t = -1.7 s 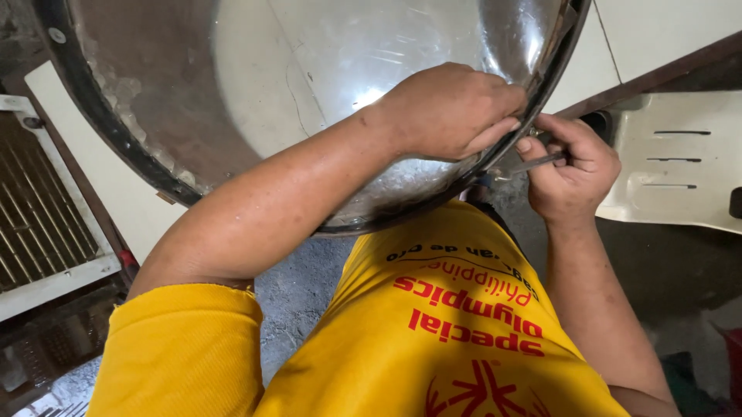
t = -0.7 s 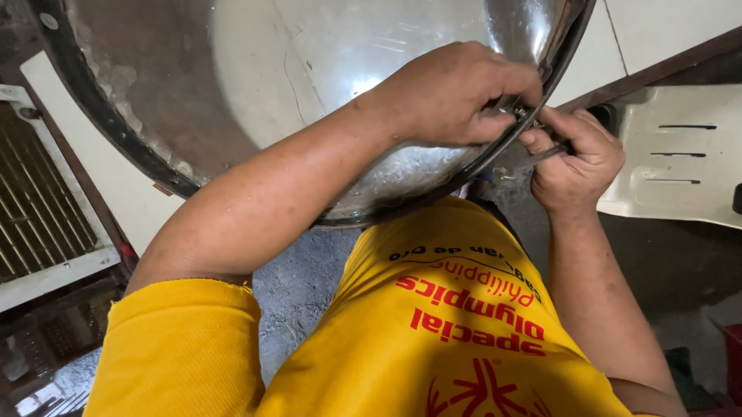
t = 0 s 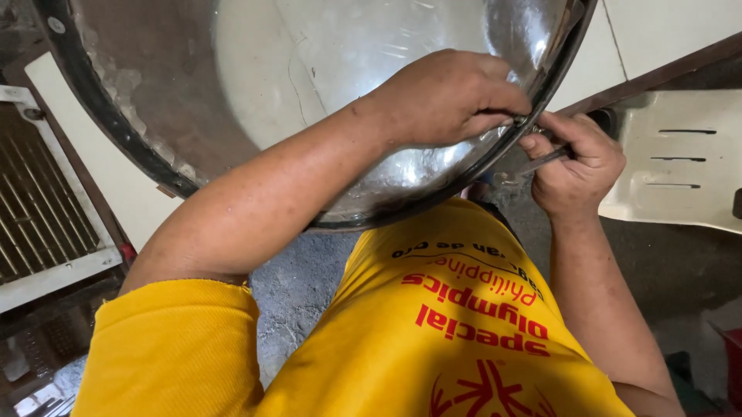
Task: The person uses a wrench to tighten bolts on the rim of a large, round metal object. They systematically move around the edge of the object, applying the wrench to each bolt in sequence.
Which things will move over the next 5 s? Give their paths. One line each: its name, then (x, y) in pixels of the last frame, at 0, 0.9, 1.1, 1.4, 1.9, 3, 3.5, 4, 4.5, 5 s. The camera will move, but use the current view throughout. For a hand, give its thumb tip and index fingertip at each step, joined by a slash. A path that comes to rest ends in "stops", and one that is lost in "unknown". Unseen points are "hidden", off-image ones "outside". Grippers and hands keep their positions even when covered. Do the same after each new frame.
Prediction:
silver open-end wrench: (545, 160) (547, 160) (548, 159) (547, 159) (548, 159) (545, 160) (546, 158) (543, 165) (532, 171) (550, 172)
left hand: (508, 126)/(527, 113) (499, 123)/(524, 94) (495, 124)/(523, 114) (494, 126)/(524, 111) (498, 124)/(526, 102) (508, 133)/(523, 116) (506, 137)/(510, 119) (508, 130)/(503, 126) (508, 106)/(527, 115) (510, 147)/(528, 126)

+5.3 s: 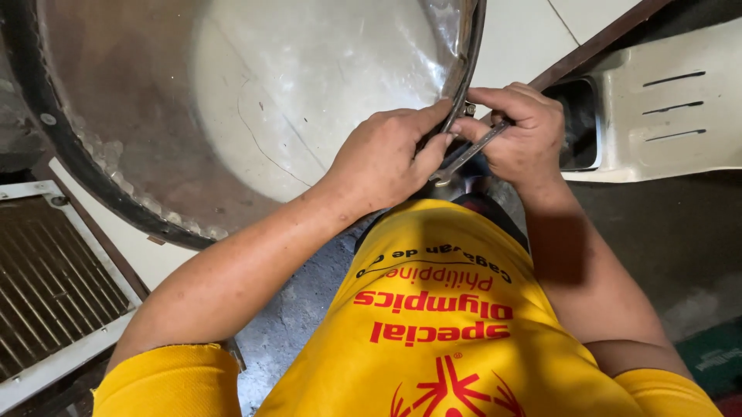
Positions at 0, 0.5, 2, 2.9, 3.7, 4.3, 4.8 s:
silver open-end wrench: (486, 140) (487, 141) (484, 157) (493, 161) (512, 106) (508, 98) (508, 95)
left hand: (445, 136)/(451, 107) (445, 157)/(448, 119) (455, 144)/(454, 106) (457, 119)/(459, 120) (455, 116)/(457, 123) (464, 115)/(463, 117) (466, 107)/(469, 105)
right hand: (449, 120)/(471, 92) (449, 121)/(472, 98) (462, 122)/(474, 110) (472, 125)/(478, 122) (471, 114)/(481, 125) (478, 123)/(489, 135) (480, 109)/(491, 123)

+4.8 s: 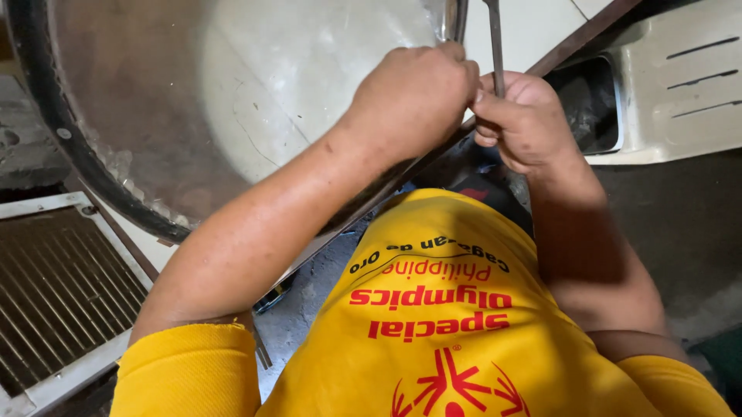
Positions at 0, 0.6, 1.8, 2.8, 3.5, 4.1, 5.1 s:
large round drum with clear head: (238, 83) (232, 80) (353, 61) stops
silver open-end wrench: (499, 74) (509, 68) (559, 181) outside outside (515, 22) (490, 56)
left hand: (455, 90)/(459, 88) (449, 84)/(452, 83) (471, 197)/(492, 127) (710, 26)/outside (528, 93)/(515, 84) (503, 62)/(501, 66) (504, 69)/(491, 86)
right hand: (471, 91)/(483, 105) (473, 85)/(477, 85) (533, 146)/(518, 132) outside outside (499, 62)/(495, 54) (487, 74)/(474, 70)

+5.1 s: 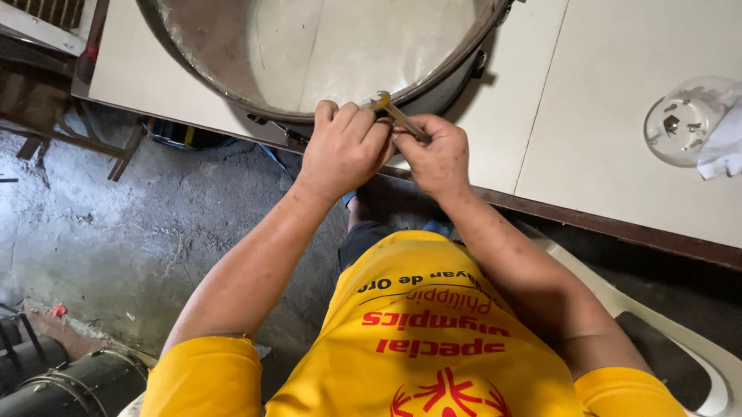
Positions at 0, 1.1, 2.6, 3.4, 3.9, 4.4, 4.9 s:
large round drum with clear head: (325, 29) (325, 29) (325, 29) (325, 29) (326, 33) (308, 32) (290, 22)
silver open-end wrench: (412, 127) (395, 136) (397, 136) (406, 130) (464, 134) (499, 138) (528, 24)
left hand: (390, 129)/(377, 131) (382, 134)/(375, 128) (385, 136)/(372, 131) (386, 137)/(372, 136) (345, 124)/(344, 102) (307, 127)/(310, 117) (216, 117)/(210, 88)
right hand: (400, 134)/(398, 125) (392, 120)/(389, 114) (395, 125)/(392, 118) (400, 122)/(397, 112) (448, 131)/(445, 123) (480, 136)/(478, 128) (501, 24)/(505, 32)

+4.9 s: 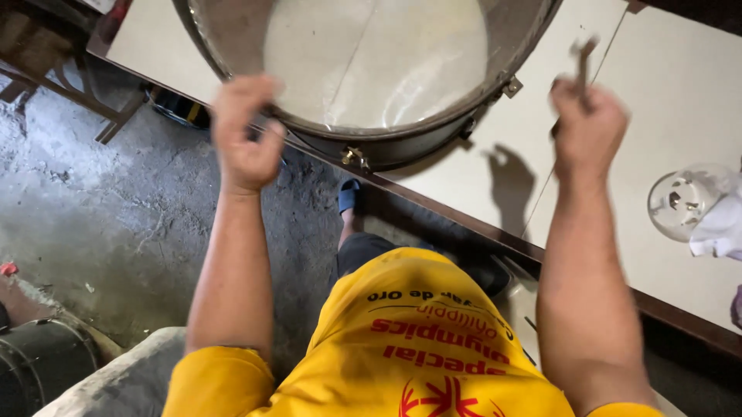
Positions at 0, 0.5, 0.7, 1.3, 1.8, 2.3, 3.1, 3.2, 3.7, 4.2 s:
large round drum with clear head: (369, 44) (363, 21) (356, 5) outside outside outside outside stops
silver open-end wrench: (583, 90) outside outside (585, 77) (560, 90) (541, 95) (434, 202) (413, 200) (405, 198) (387, 172)
left hand: (270, 119)/(273, 91) (240, 85)/(185, 33) (237, 77)/(181, 31) (240, 7)/outside outside outside (352, 129)/(377, 91) (373, 149)/(395, 108) (381, 106)/(406, 101) (367, 108)/(415, 100)
right hand: (558, 84)/(559, 92) outside/(580, 14) outside/(564, 10) (561, 74)/(568, 100) (549, 92)/(548, 124) (528, 103)/(531, 125) (435, 208)/(422, 214) (413, 210)/(398, 214) (399, 210)/(385, 215) (381, 183)/(367, 194)

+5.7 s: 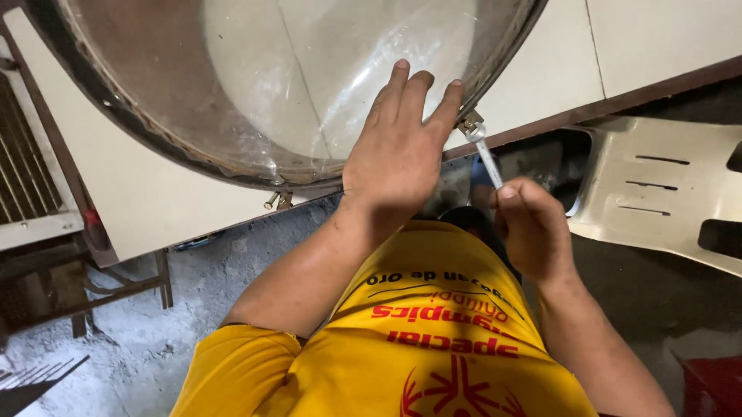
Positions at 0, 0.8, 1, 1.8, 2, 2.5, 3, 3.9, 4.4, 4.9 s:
silver open-end wrench: (495, 175) (512, 147) (525, 98) (497, 171) (495, 174) (478, 174) (523, 133) (526, 151) (495, 170) (485, 164)
left hand: (412, 133)/(453, 85) (410, 133)/(453, 81) (415, 138)/(455, 84) (413, 137)/(453, 84) (419, 138)/(453, 84) (422, 130)/(451, 85) (422, 133)/(450, 86) (449, 138)/(462, 87) (423, 137)/(457, 83) (419, 124)/(448, 82)
right hand: (507, 192)/(499, 213) (520, 153)/(516, 167) (541, 86)/(537, 92) (506, 188)/(497, 206) (501, 189)/(491, 210) (481, 190)/(469, 210) (527, 136)/(528, 146) (548, 163)/(542, 158) (502, 187)/(502, 189) (491, 177)/(483, 178)

